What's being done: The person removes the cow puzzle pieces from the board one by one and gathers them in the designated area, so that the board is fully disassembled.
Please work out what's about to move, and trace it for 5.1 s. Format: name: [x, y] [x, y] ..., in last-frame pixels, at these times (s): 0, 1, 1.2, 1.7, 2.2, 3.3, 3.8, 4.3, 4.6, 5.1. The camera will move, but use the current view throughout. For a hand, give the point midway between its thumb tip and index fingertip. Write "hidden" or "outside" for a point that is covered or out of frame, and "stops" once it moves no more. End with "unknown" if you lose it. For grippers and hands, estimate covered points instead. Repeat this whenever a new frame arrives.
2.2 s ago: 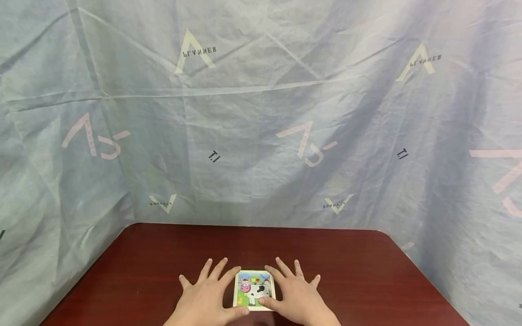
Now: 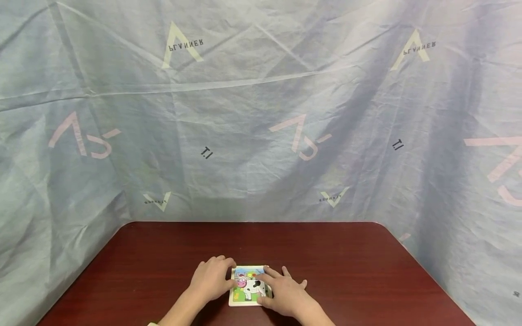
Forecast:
blue corner puzzle piece with top of cow's head: [240, 273] [240, 273] [241, 274] [241, 273] [241, 273] [241, 272] [238, 269] [224, 270] [215, 270] [200, 272]
left hand: [240, 278] [241, 275] [240, 274] [240, 275] [240, 275] [241, 271] [237, 267] [223, 268] [214, 268] [199, 271]

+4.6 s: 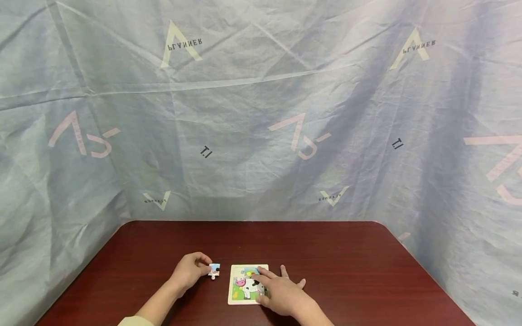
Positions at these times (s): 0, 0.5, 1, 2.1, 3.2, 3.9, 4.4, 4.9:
blue corner puzzle piece with top of cow's head: [214, 269] [199, 271] [187, 273] [170, 276] stops
left hand: [213, 267] [198, 269] [186, 270] [170, 272] [179, 267] [214, 266] [235, 268] [244, 271]

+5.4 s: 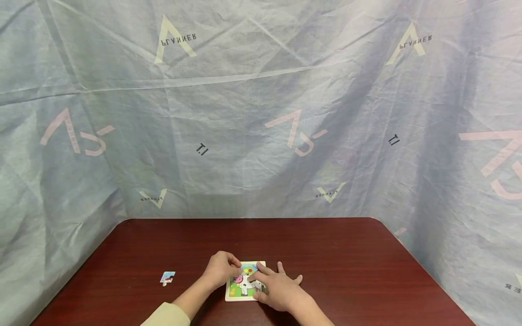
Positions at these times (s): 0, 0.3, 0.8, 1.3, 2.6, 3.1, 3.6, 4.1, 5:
blue and yellow edge puzzle piece: [246, 270] [247, 270] [247, 269] [247, 268] [246, 267] [243, 267] [232, 268] [219, 270] [196, 273]
left hand: [243, 270] [245, 270] [245, 270] [244, 269] [243, 266] [239, 265] [227, 266] [215, 267] [194, 271]

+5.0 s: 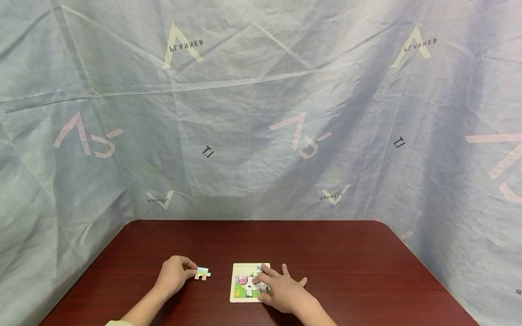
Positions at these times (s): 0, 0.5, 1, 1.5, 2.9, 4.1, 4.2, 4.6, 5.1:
left hand: [199, 271] [194, 273] [193, 273] [199, 272] [251, 271] [258, 271] [258, 271] [261, 274] [257, 271]

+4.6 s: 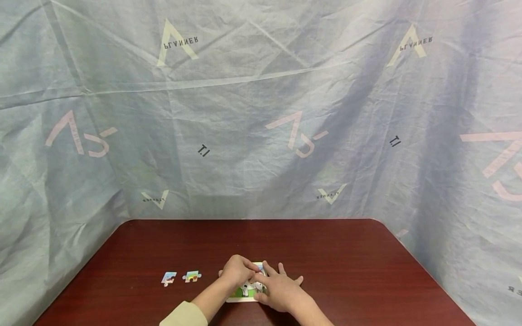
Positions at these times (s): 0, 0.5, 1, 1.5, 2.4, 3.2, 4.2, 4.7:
blue corner puzzle piece with sky: [259, 268] [259, 268] [259, 269] [258, 268] [258, 268] [242, 266] [217, 271] [215, 273]
left hand: [257, 273] [254, 271] [253, 272] [255, 269] [259, 267] [242, 265] [217, 270] [214, 270]

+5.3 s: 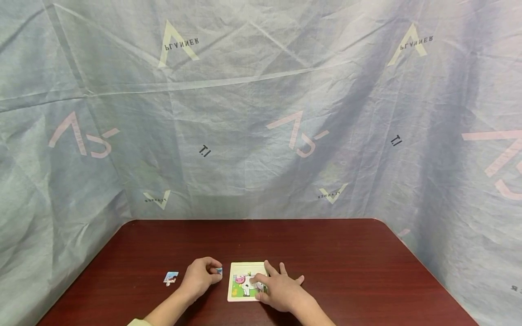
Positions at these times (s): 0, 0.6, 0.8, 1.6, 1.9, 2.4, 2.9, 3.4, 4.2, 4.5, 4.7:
puzzle piece with pink cow snout: [239, 280] [239, 280] [239, 280] [240, 280] [239, 279] [240, 279] [240, 279] [239, 277] [228, 278] [220, 280] [214, 281]
left hand: [223, 273] [238, 278] [241, 280] [240, 280] [241, 279] [238, 275] [238, 275] [237, 274] [226, 275] [219, 276] [213, 277]

